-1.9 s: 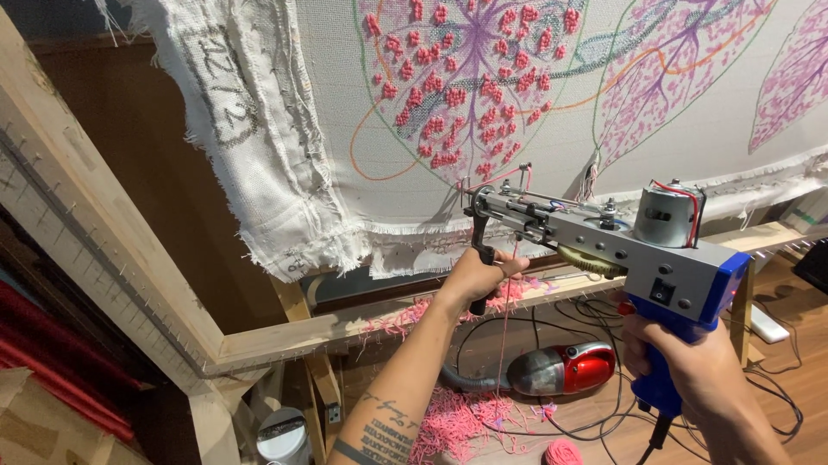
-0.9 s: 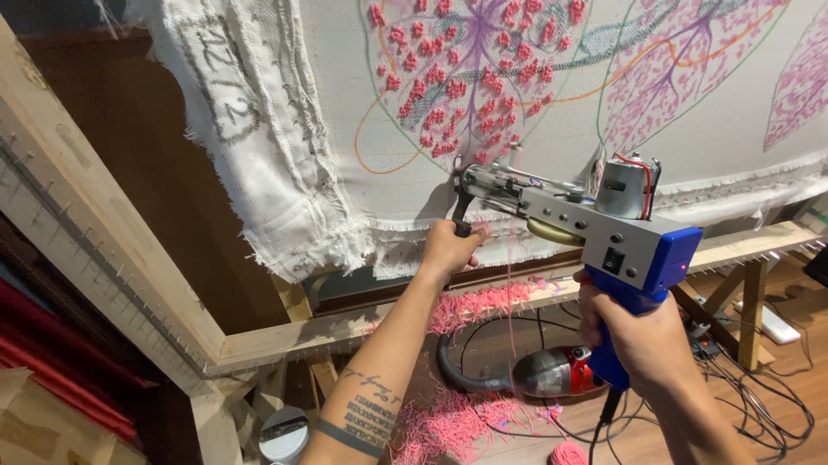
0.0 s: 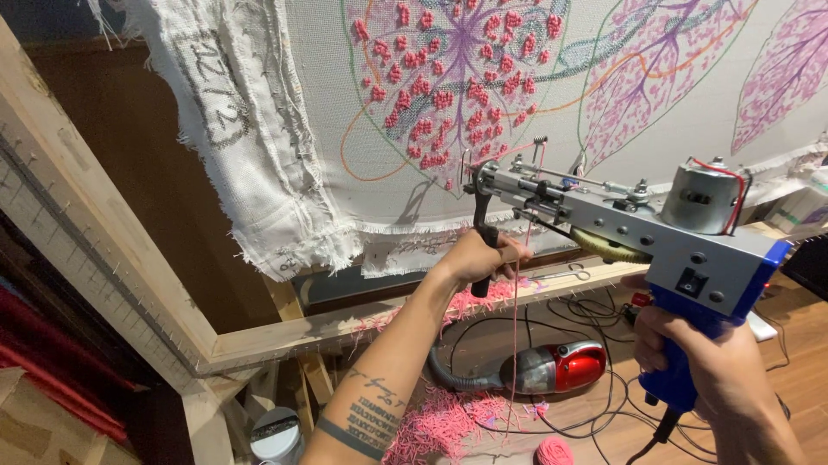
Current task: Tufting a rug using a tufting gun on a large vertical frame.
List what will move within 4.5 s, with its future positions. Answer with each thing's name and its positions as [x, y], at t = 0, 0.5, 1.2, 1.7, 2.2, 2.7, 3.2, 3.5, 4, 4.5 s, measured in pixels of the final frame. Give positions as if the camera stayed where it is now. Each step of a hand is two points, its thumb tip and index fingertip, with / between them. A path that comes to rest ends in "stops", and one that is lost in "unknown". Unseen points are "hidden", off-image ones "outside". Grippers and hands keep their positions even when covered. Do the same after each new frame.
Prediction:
blue and silver tufting gun: [647, 245] [611, 251] [568, 234] [569, 223] [616, 230] [645, 240] [673, 245] [664, 248] [639, 254] [611, 244]
left hand: [524, 256]/[529, 259] [514, 269]/[508, 277] [491, 242]/[479, 248] [488, 232]/[482, 237] [503, 231]/[520, 230] [525, 259]/[528, 263] [511, 237]/[498, 234] [452, 184]/[454, 179] [475, 218]/[467, 219] [510, 254]/[510, 253]
right hand: [650, 317]/[630, 283] [611, 317]/[594, 292] [568, 301]/[560, 282] [568, 288]/[560, 266] [621, 299]/[604, 275] [649, 311]/[627, 280] [672, 315]/[666, 291] [663, 323]/[648, 286] [645, 323]/[636, 307] [618, 310]/[614, 297]

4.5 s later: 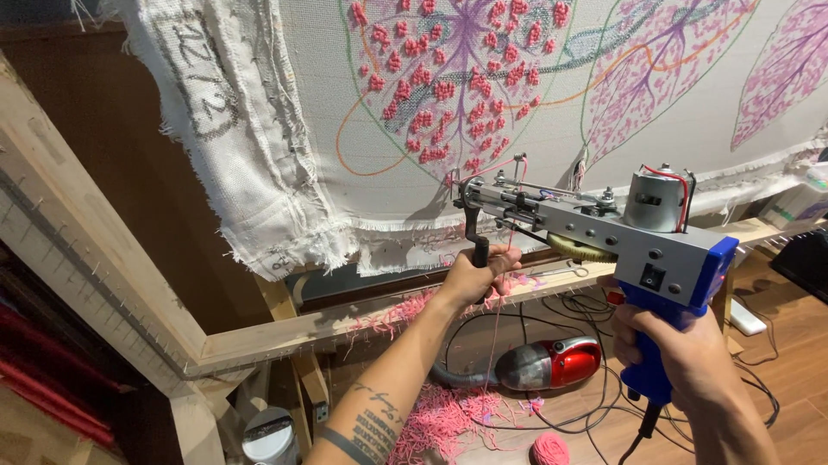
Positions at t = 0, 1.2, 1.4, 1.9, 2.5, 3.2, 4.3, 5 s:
blue and silver tufting gun: [621, 245] [577, 226] [578, 221] [629, 229] [686, 250] [664, 245] [595, 223] [589, 213]
left hand: [514, 254]/[513, 252] [486, 233]/[475, 237] [484, 230]/[476, 229] [523, 242]/[526, 233] [557, 245]/[563, 240] [538, 248]/[544, 254] [504, 238]/[498, 234] [495, 225]/[490, 225]
right hand: [630, 315]/[625, 301] [578, 291]/[569, 272] [576, 287]/[569, 267] [638, 303]/[623, 276] [694, 334]/[677, 305] [669, 323]/[650, 306] [593, 290]/[578, 271] [586, 276]/[575, 261]

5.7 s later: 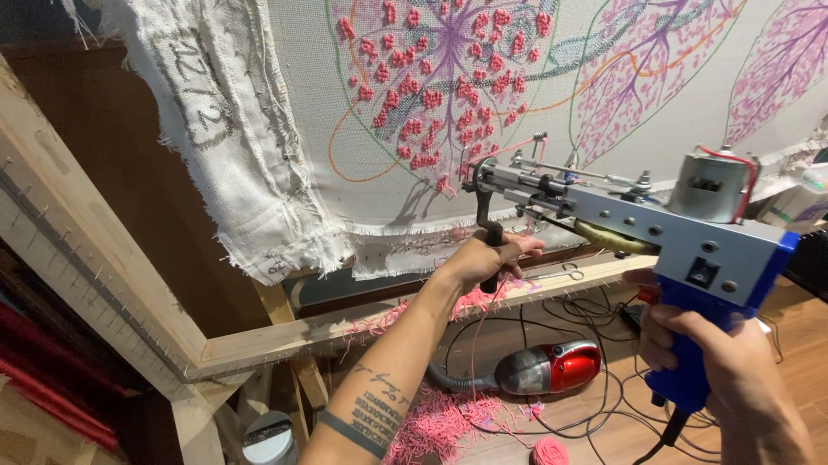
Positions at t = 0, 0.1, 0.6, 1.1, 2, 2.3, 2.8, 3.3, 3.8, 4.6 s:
blue and silver tufting gun: [653, 236] [663, 235] [668, 244] [625, 247] [671, 258] [669, 255] [636, 243] [610, 235] [573, 223] [611, 227]
left hand: [534, 244]/[542, 246] [536, 248]/[540, 252] [542, 241]/[541, 242] [527, 255]/[526, 254] [540, 246]/[550, 248] [537, 248]/[548, 252] [529, 253]/[529, 268] [518, 248]/[517, 258] [496, 236]/[495, 237] [516, 232]/[510, 221]
right hand: [659, 314]/[636, 287] [666, 317]/[643, 286] [673, 324]/[644, 293] [635, 318]/[615, 300] [677, 334]/[645, 302] [675, 330]/[643, 297] [643, 314]/[622, 300] [613, 302]/[592, 284] [569, 285]/[558, 273] [614, 297]/[598, 272]

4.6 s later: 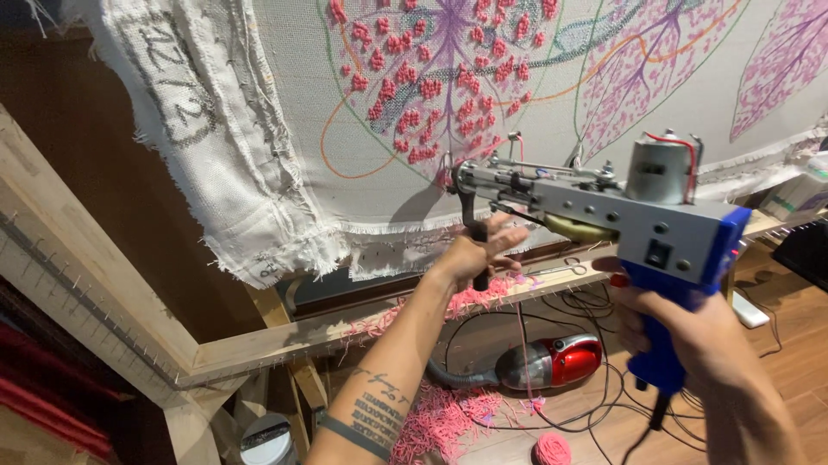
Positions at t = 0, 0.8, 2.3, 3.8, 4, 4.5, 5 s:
blue and silver tufting gun: [624, 225] [584, 234] [489, 307] [482, 313] stops
left hand: [522, 231]/[513, 217] [428, 209]/[437, 214] [383, 247]/[381, 275] [381, 248]/[378, 282] stops
right hand: [628, 300]/[610, 273] [692, 279]/[641, 244] [443, 199]/[457, 207] [444, 177]/[451, 178] [455, 161]/[455, 165] [432, 200]/[439, 194] [436, 202]/[448, 197]

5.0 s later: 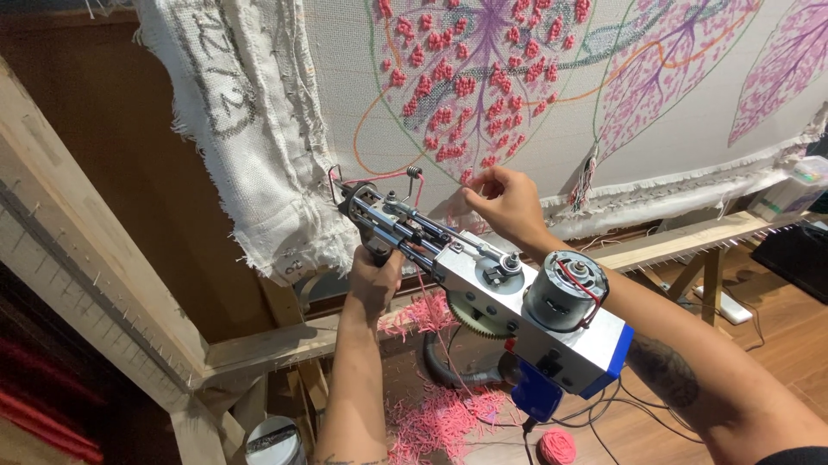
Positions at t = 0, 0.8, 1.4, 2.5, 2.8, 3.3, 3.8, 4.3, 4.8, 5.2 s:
blue and silver tufting gun: [507, 306] [510, 307] [504, 304] [645, 223] [707, 264] [770, 282] [800, 271] [805, 274] [821, 271] [814, 269]
left hand: [405, 246]/[403, 277] [407, 246]/[406, 279] [402, 244]/[401, 275] [490, 233]/[489, 223] [556, 281]/[552, 251] [624, 299]/[613, 269] [626, 295]/[645, 272] [676, 270]/[667, 260] [677, 256]/[666, 262] [671, 263]/[660, 266]
right hand: [461, 196]/[472, 191] [479, 199]/[483, 198] [465, 194]/[465, 188] [670, 290]/[645, 279] [727, 307]/[692, 302] [787, 332]/[758, 329] [822, 321]/[792, 322] [815, 330]/[764, 318] outside/[787, 313] outside/[794, 316]

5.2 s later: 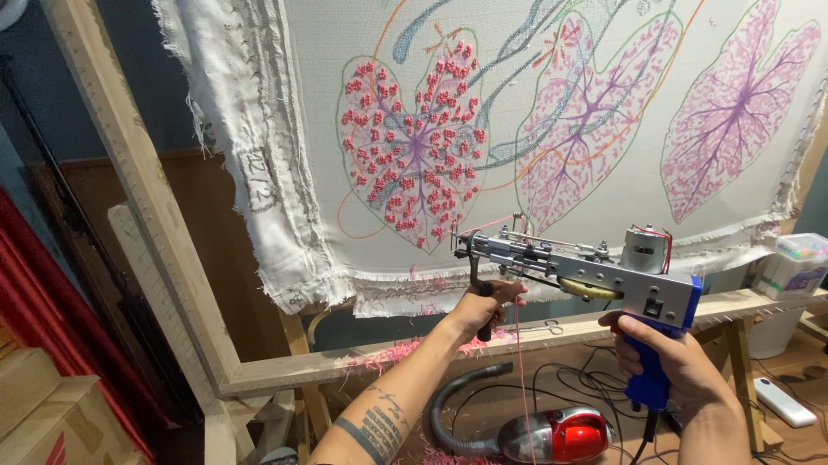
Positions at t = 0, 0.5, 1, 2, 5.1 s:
blue and silver tufting gun: [616, 287] [610, 285] [614, 286] [617, 290] [580, 208]
left hand: [519, 287]/[525, 294] [514, 286]/[519, 290] [514, 289]/[521, 295] [517, 294]/[522, 300] [503, 244]/[516, 241]

